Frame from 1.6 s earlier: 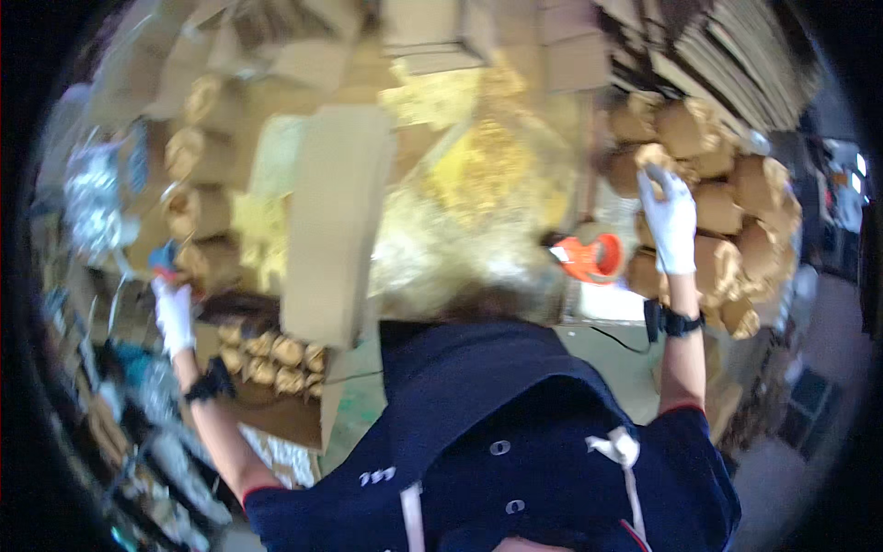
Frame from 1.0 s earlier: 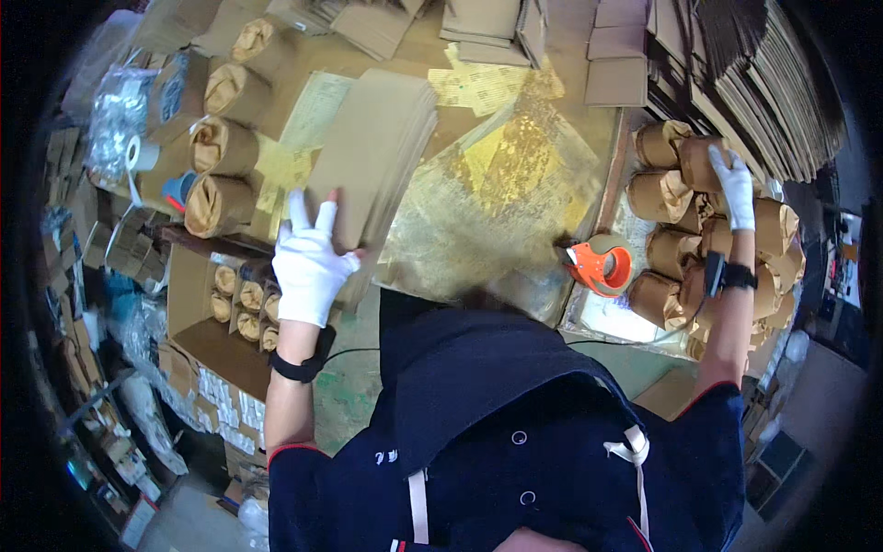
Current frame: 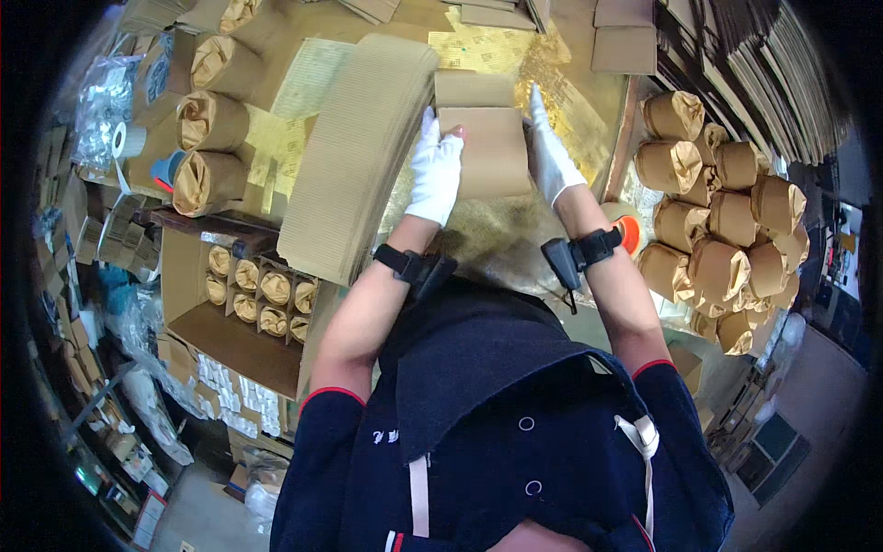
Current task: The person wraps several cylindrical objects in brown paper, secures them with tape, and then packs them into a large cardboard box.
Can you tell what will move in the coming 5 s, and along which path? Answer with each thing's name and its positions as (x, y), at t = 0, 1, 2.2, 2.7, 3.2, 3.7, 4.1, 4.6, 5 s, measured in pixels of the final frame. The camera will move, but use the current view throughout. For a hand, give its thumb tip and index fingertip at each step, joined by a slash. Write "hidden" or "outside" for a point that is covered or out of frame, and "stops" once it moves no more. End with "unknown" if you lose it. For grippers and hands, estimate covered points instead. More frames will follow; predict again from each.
orange tape dispenser: (626, 233) (613, 237) (599, 216) (612, 224) (612, 224) (612, 224) (612, 224) (612, 224) (596, 223)
paper-wrapped cylinder: (483, 155) (524, 198) (446, 228) (315, 26) (312, 9) stops
paper-wrapped cylinder: (669, 166) (669, 166) (669, 166) (669, 166) (670, 173) (622, 168) (488, 205) (470, 167) (503, 174)
corrugated cardboard strip: (480, 138) (523, 201) (457, 216) (329, 35) (321, 20) stops
corrugated cardboard strip: hidden hidden hidden hidden (377, 118) (481, 167) (477, 147) (470, 154) (503, 176)
left hand: (459, 135)/(448, 110) (502, 241)/(519, 174) (406, 228)/(407, 197) (271, 42)/(280, 46) (358, 234)/(326, 160) (487, 255)/(483, 212) (469, 251)/(483, 233) (459, 147)/(449, 124) (493, 216)/(493, 174)
right hand: (525, 95)/(495, 115) (606, 256)/(603, 249) (612, 211)/(631, 220) (663, 187)/(686, 190) (659, 185)/(671, 180) (653, 156)/(641, 147) (506, 180)/(504, 188) (500, 120)/(510, 124) (578, 172)/(579, 161)

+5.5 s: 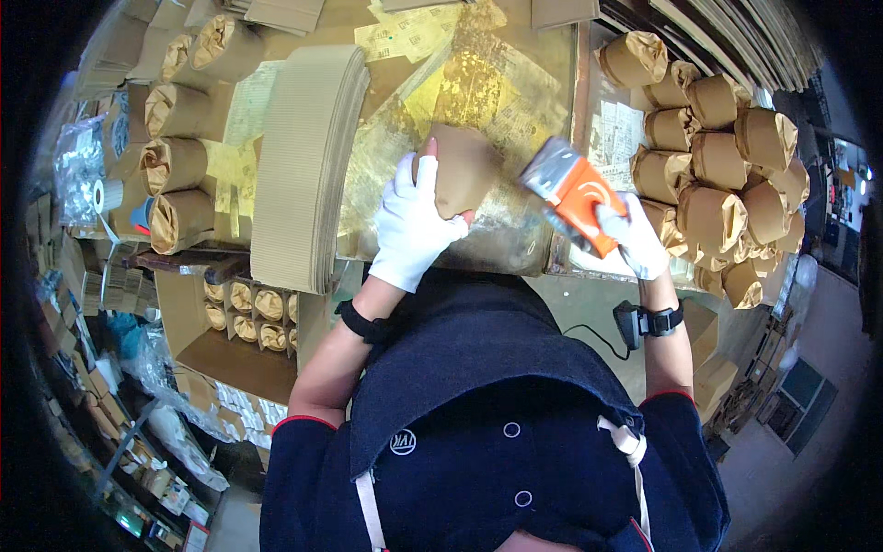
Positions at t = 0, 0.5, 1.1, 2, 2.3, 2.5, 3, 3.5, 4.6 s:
orange tape dispenser: (574, 196) (509, 205) (580, 155) (584, 154) (584, 154) (584, 154) (584, 154) (584, 154) (581, 172)
paper-wrapped cylinder: (462, 168) (438, 150) (395, 236) (177, 42) stops
paper-wrapped cylinder: (633, 59) (633, 59) (633, 59) (633, 59) (633, 65) (635, 83) (482, 167) (433, 151) (463, 173)
corrugated cardboard strip: (465, 170) (439, 152) (404, 224) (188, 39) stops
corrugated cardboard strip: hidden hidden hidden hidden (306, 134) (305, 129) (428, 148) (424, 135) (466, 174)
left hand: (465, 215)/(430, 144) (438, 190)/(425, 118) (367, 243)/(359, 207) (163, 69)/(188, 63) (315, 253)/(262, 198) (314, 232)/(266, 180) (422, 257)/(442, 243) (407, 145)/(395, 116) (469, 222)/(445, 148)
right hand: (582, 207)/(567, 201) (511, 202)/(536, 227) (569, 168)/(593, 171) (636, 73)/(657, 70) (620, 72)/(641, 67) (639, 63)/(641, 60) (507, 127)/(494, 128) (438, 78)/(450, 95) (601, 179)/(577, 177)

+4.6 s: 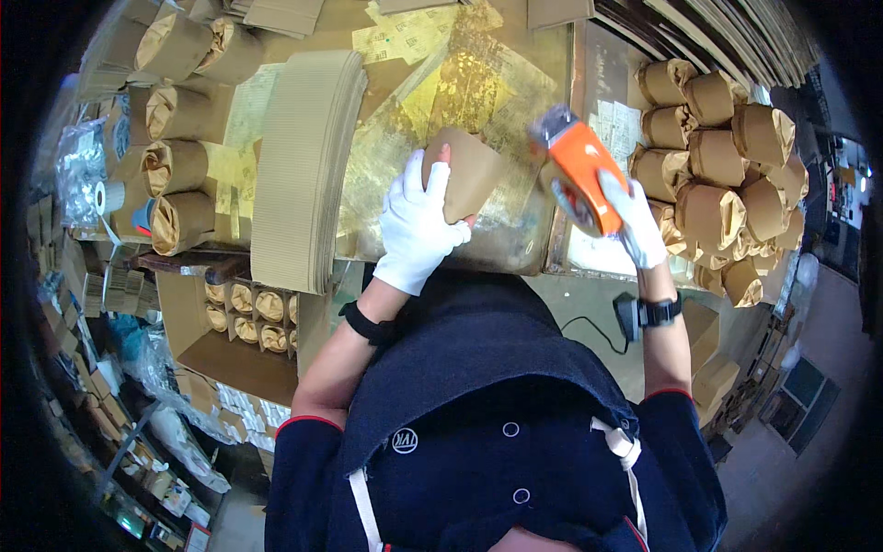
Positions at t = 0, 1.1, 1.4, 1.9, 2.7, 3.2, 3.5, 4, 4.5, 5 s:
orange tape dispenser: (579, 171) (587, 144) (588, 144) (587, 147) (600, 99) (606, 108) stops
paper-wrapped cylinder: (462, 172) (396, 232) (377, 216) (133, 111) (142, 98) stops
paper-wrapped cylinder: (709, 217) (709, 217) (709, 217) (709, 217) (709, 217) (713, 222) (707, 220) (517, 200) (473, 172) (485, 181)
corrugated cardboard strip: (465, 174) (405, 218) (399, 206) (146, 109) (158, 97) stops
corrugated cardboard strip: hidden hidden hidden hidden hidden (345, 149) (334, 159) (456, 132) (467, 152) (486, 181)
stack of corrugated strips: (306, 171) (306, 171) (306, 171) (306, 171) (338, 171) (349, 159) (341, 173) stops
left hand: (468, 221)/(445, 147) (375, 253)/(352, 208) (349, 229)/(359, 217) (110, 136)/(125, 131) (321, 204)/(294, 174) (336, 267)/(289, 209) (322, 264)/(287, 210) (442, 272)/(461, 253) (456, 157)/(442, 128) (474, 226)/(485, 186)
right hand: (599, 179)/(576, 177) (572, 155)/(598, 170) (569, 157)/(597, 159) (569, 161)/(597, 164) (582, 127)/(596, 120) (705, 213)/(722, 232) (715, 220)/(707, 206) (564, 175)/(545, 170) (489, 104)/(493, 107) (504, 103)/(492, 114)

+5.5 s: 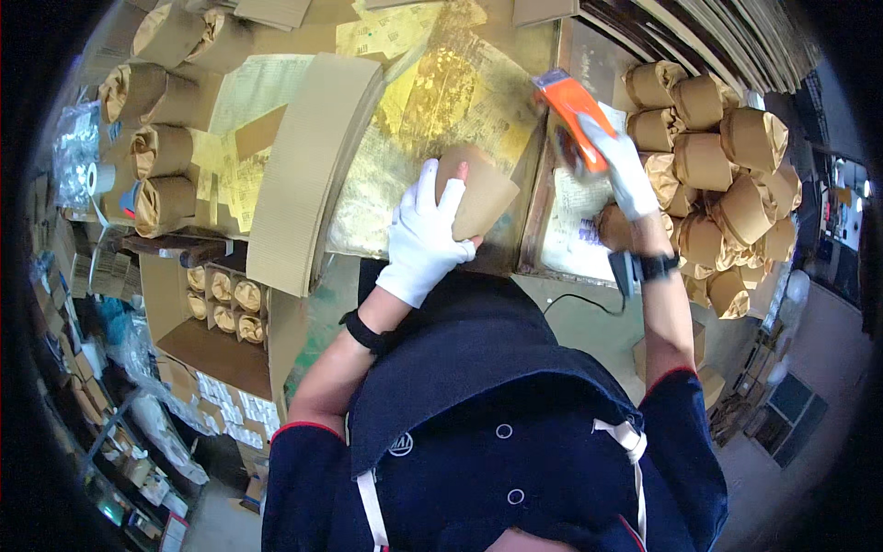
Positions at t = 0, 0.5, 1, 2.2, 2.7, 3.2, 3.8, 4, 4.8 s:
orange tape dispenser: (574, 121) (495, 205) (515, 242) (560, 172) (573, 181) stops
paper-wrapped cylinder: (475, 190) (440, 164) (467, 177) (378, 231) (267, 85) (261, 33) stops
paper-wrapped cylinder: (753, 138) (753, 138) (753, 138) (753, 138) (754, 146) (754, 161) (733, 157) (570, 138) (419, 161)
corrugated cardboard strip: (477, 192) (439, 162) (468, 177) (397, 210) (293, 84) (275, 42) stops
corrugated cardboard strip: hidden hidden hidden hidden hidden hidden (330, 136) (406, 151) (408, 146)
left hand: (472, 237)/(464, 165) (442, 215)/(438, 146) (457, 221)/(500, 166) (344, 244)/(341, 211) (236, 116)/(243, 124) (257, 72)/(257, 77) (359, 233)/(318, 179) (436, 235)/(421, 199) (393, 154)/(373, 135)
right hand: (585, 121)/(574, 122) (509, 211)/(513, 236) (518, 234)/(535, 259) (582, 176)/(603, 174) (758, 156)/(776, 158) (771, 186)/(753, 149) (782, 162)/(773, 134) (620, 114)/(606, 98) (430, 109)/(436, 114)

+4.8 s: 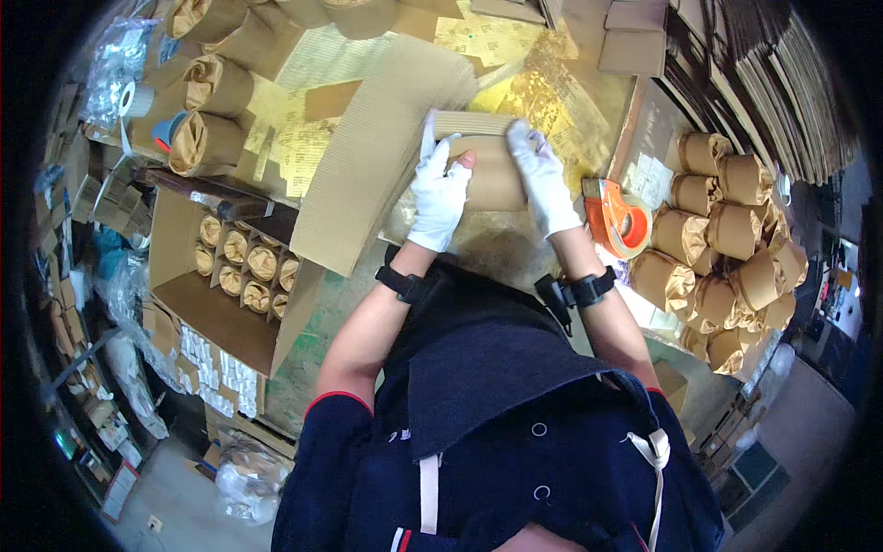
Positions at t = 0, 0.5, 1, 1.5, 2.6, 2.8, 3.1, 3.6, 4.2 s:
orange tape dispenser: (617, 219) (617, 219) (608, 236) (545, 245) (517, 213) (523, 222) (543, 240) (569, 241) (540, 231)
paper-wrapped cylinder: (488, 172) (511, 194) (504, 195) (499, 178) (462, 166) (483, 168) (493, 171) (503, 206) (510, 179)
corrugated cardboard strip: (483, 156) (510, 195) (503, 196) (497, 180) (456, 170) (475, 172) (487, 175) (490, 221) (508, 172)
left hand: (470, 160)/(453, 137) (491, 253)/(517, 211) (489, 239)/(499, 171) (483, 222)/(506, 153) (471, 132)/(458, 114) (474, 209)/(499, 143) (480, 205)/(509, 134) (503, 242)/(508, 182) (491, 226)/(509, 158)
right hand: (514, 127)/(511, 132) (566, 155)/(557, 153) (611, 243)/(596, 250) (550, 247)/(549, 263) (527, 209)/(530, 232) (532, 215)/(533, 237) (554, 232)/(546, 253) (579, 228)/(565, 255) (554, 221)/(551, 237)

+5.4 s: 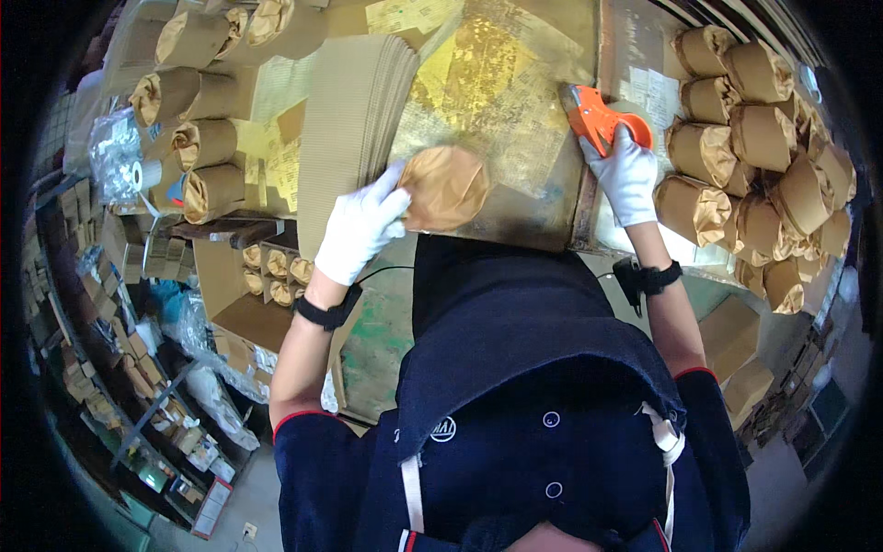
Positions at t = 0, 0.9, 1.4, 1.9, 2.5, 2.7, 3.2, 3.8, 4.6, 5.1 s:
orange tape dispenser: (604, 121) (603, 131) (611, 128) (611, 128) (611, 128) (611, 128) (611, 128) (607, 119) (560, 190) (631, 140)
paper-wrapped cylinder: (443, 188) outside outside stops
paper-wrapped cylinder: (803, 197) (803, 197) (804, 200) (805, 203) (500, 161) (509, 167) (507, 119) (532, 130) (503, 121) (433, 194)
corrugated cardboard strip: (450, 179) outside (359, 10) stops
corrugated cardboard strip: hidden hidden hidden (331, 121) (489, 99) (495, 98) (506, 104) (535, 131) (507, 122) (456, 171)
left hand: (414, 230)/(413, 179) (315, 15)/(325, 19) (312, 181)/(292, 142) (343, 226)/(299, 176) (471, 241)/(489, 228) (492, 230)/(491, 219) (480, 99)/(466, 73) (528, 179)/(517, 107) (502, 151)/(491, 75) (423, 209)/(398, 164)
right hand: (586, 139)/(616, 132) (580, 142)/(615, 128) (798, 149)/(807, 163) (825, 188)/(820, 184) (536, 131)/(525, 128) (526, 136)/(536, 137) (523, 71)/(556, 84) (584, 139)/(626, 141) (565, 188)/(579, 215) (604, 154)/(637, 158)

